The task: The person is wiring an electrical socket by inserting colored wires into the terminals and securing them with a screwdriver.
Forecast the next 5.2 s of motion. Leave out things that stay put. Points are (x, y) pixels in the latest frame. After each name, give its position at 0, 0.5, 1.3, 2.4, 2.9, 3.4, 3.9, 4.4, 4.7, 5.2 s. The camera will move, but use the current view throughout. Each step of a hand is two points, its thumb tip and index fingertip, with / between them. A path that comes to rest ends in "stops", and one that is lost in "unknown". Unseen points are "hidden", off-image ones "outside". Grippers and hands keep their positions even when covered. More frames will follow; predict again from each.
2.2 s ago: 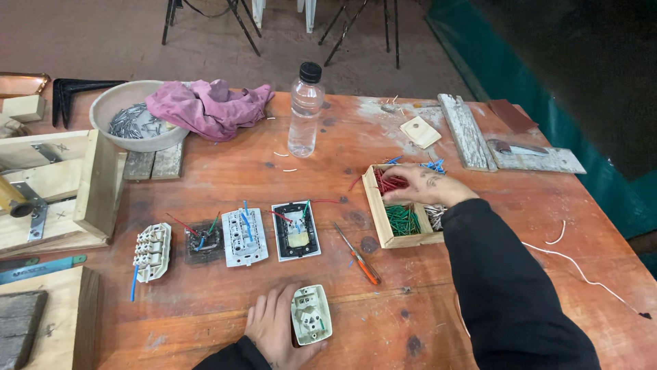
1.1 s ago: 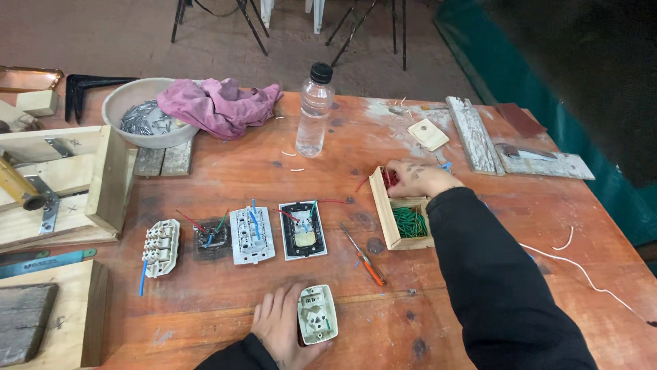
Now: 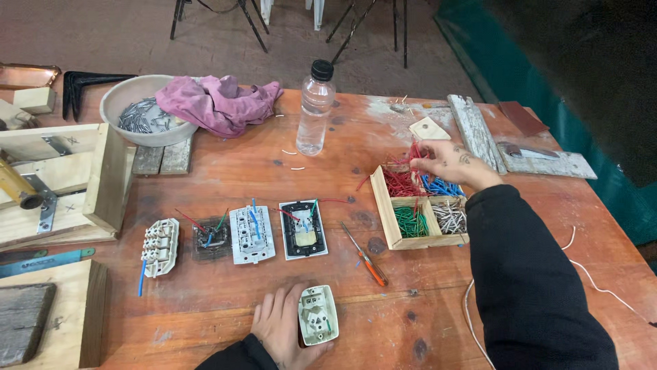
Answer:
cream plastic socket box: (318, 314) (317, 315) (317, 315) (316, 314) (325, 315) (325, 315) (325, 315) (325, 315) (321, 317) (319, 338)
bunch of short red wires: (417, 162) (353, 171) (346, 176) stops
single short red wire: hidden hidden hidden hidden (336, 328) (336, 330) (344, 337) (343, 336) (345, 327) (369, 301)
left hand: (335, 342)/(307, 284) (332, 343)/(305, 286) (332, 341)/(305, 285) (330, 345)/(303, 283) (325, 331)/(317, 300) (325, 336)/(322, 333) (327, 341)/(328, 354) (330, 345)/(329, 339) (314, 365)/(312, 282) outside/(315, 302)
right hand: (410, 160)/(413, 166) (353, 169)/(353, 169) (356, 154)/(353, 151) (402, 166)/(401, 165) (350, 333)/(344, 321) (345, 331)/(342, 327) (358, 343)/(353, 330) (352, 339)/(349, 334) (360, 325)/(354, 319) (377, 307)/(374, 300)

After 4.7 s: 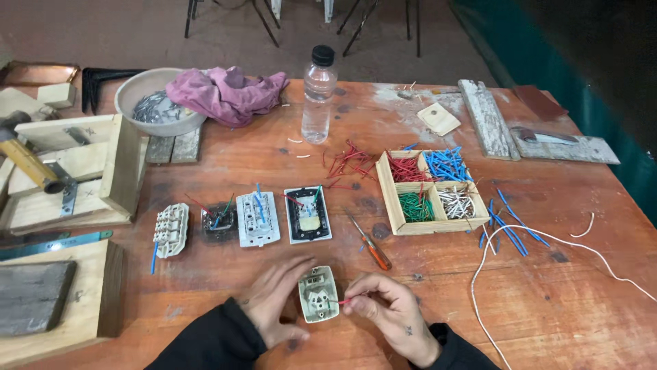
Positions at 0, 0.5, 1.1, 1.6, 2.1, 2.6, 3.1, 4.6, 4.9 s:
cream plastic socket box: (318, 294) (318, 315) (314, 297) (318, 299) (317, 295) (318, 293) (318, 295) (324, 314) (325, 313)
single short red wire: (340, 302) (364, 278) (374, 318) (330, 317) (323, 311) (325, 305) (325, 306) (328, 336) (329, 335)
left hand: (311, 339)/(311, 261) (309, 351)/(315, 282) (305, 325)/(314, 269) (313, 330)/(317, 274) (319, 325)/(314, 272) (323, 325)/(314, 270) (325, 327)/(315, 272) (318, 349)/(326, 287) (319, 348)/(325, 285)
right hand: (354, 300)/(350, 296) (372, 284)/(370, 278) (396, 326)/(380, 310) (339, 326)/(335, 316) (337, 322)/(331, 312) (338, 318)/(328, 309) (331, 314)/(329, 306) (354, 301)/(349, 294) (370, 283)/(371, 261)

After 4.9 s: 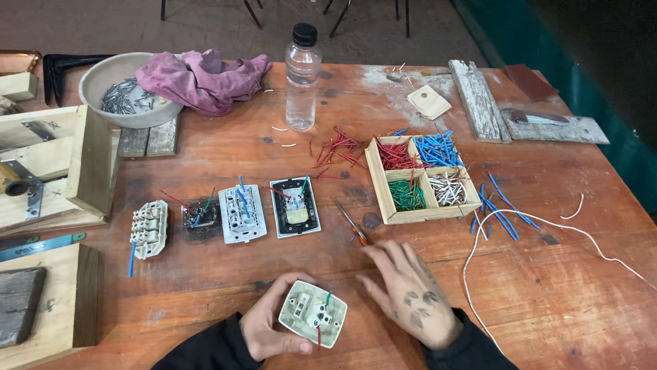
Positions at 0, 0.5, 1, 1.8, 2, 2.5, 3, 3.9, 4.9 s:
cream plastic socket box: (313, 313) (312, 309) (305, 299) (301, 291) (301, 291) (301, 293) (300, 290) (295, 286) (294, 287)
orange-handled screwdriver: (356, 228) (381, 225) (313, 288) (288, 267) (287, 279) (300, 278) (302, 276) (301, 276) (277, 281)
single short red wire: (318, 335) (325, 329) (321, 314) (317, 306) (317, 305) (317, 308) (316, 304) (312, 298) (311, 299)
left hand: (308, 350)/(313, 283) (321, 348)/(312, 283) (318, 332)/(304, 278) (311, 323)/(300, 272) (310, 322)/(299, 273) (311, 325)/(300, 274) (310, 321)/(299, 271) (306, 316)/(294, 268) (305, 316)/(291, 269)
right hand: (360, 278)/(361, 255) (384, 233)/(385, 222) (323, 300)/(314, 263) (307, 272)/(288, 235) (303, 280)/(287, 255) (297, 284)/(286, 250) (292, 290)/(295, 263) (297, 289)/(303, 267) (319, 303)/(293, 291)

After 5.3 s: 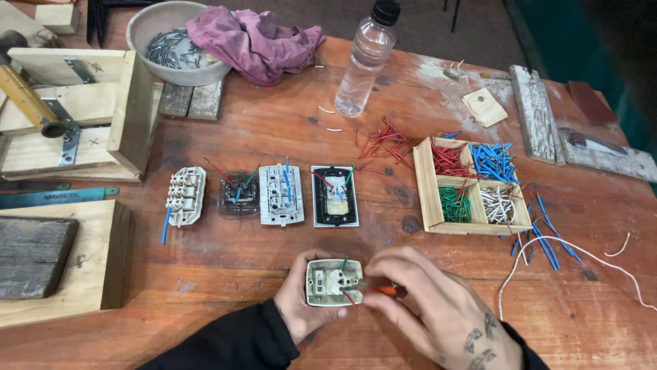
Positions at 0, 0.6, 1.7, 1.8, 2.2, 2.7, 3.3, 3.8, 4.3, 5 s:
right hand: (372, 307)/(369, 273) (368, 297)/(390, 281) (358, 309)/(381, 276) (372, 310)/(373, 270) (380, 304)/(377, 273) (363, 308)/(399, 283) (364, 313)/(388, 284) (401, 310)/(375, 291) (367, 309)/(402, 289) (371, 305)/(417, 300)

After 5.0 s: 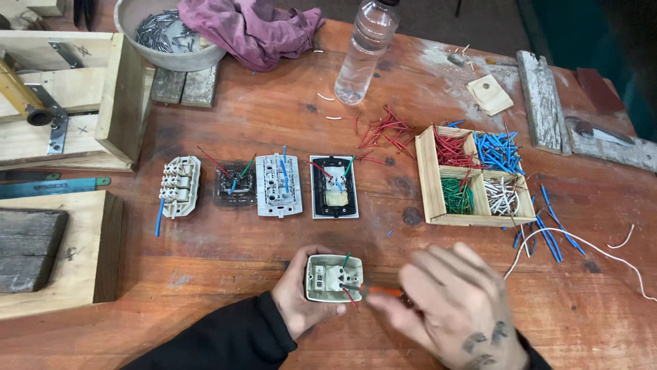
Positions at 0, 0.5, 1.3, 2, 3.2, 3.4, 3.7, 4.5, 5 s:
right hand: (369, 301)/(418, 296) (380, 319)/(373, 282) (374, 298)/(389, 283) (377, 298)/(389, 272) (387, 304)/(371, 273) (397, 293)/(388, 265) (361, 302)/(401, 282) (376, 296)/(381, 268) (362, 284)/(391, 278)

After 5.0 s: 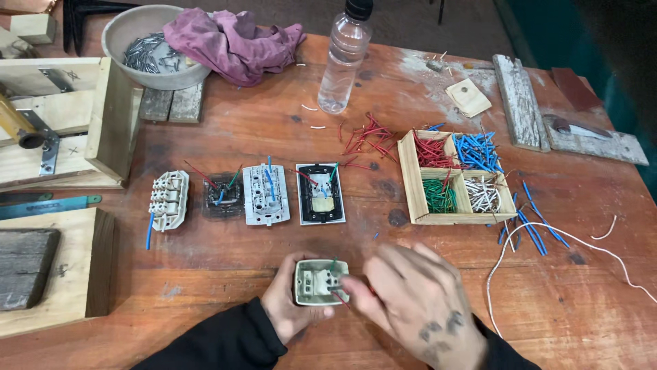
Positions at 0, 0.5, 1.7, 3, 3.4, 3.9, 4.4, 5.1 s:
cream plastic socket box: (321, 282) (318, 276) (323, 287) (322, 284) (320, 286) (323, 285) (326, 289) (324, 299)
orange-handled screwdriver: (347, 287) (335, 281) (358, 283) (347, 292) (360, 298) (409, 296) (377, 352) (406, 297)
single short red wire: (339, 298) (337, 292) (341, 306) (339, 299) (338, 301) (338, 304) (343, 305) (335, 316)
left hand: (331, 314)/(317, 263) (328, 307)/(314, 259) (334, 321)/(323, 267) (335, 316)/(317, 262) (334, 318)/(317, 265) (327, 323)/(322, 264) (333, 326)/(325, 267) (323, 337)/(326, 271)
right hand: (342, 282)/(370, 275) (376, 294)/(346, 276) (351, 272)/(380, 272) (373, 309)/(355, 287) (357, 317)/(398, 299) (391, 301)/(390, 290) (353, 323)/(348, 310) (393, 307)/(390, 287)

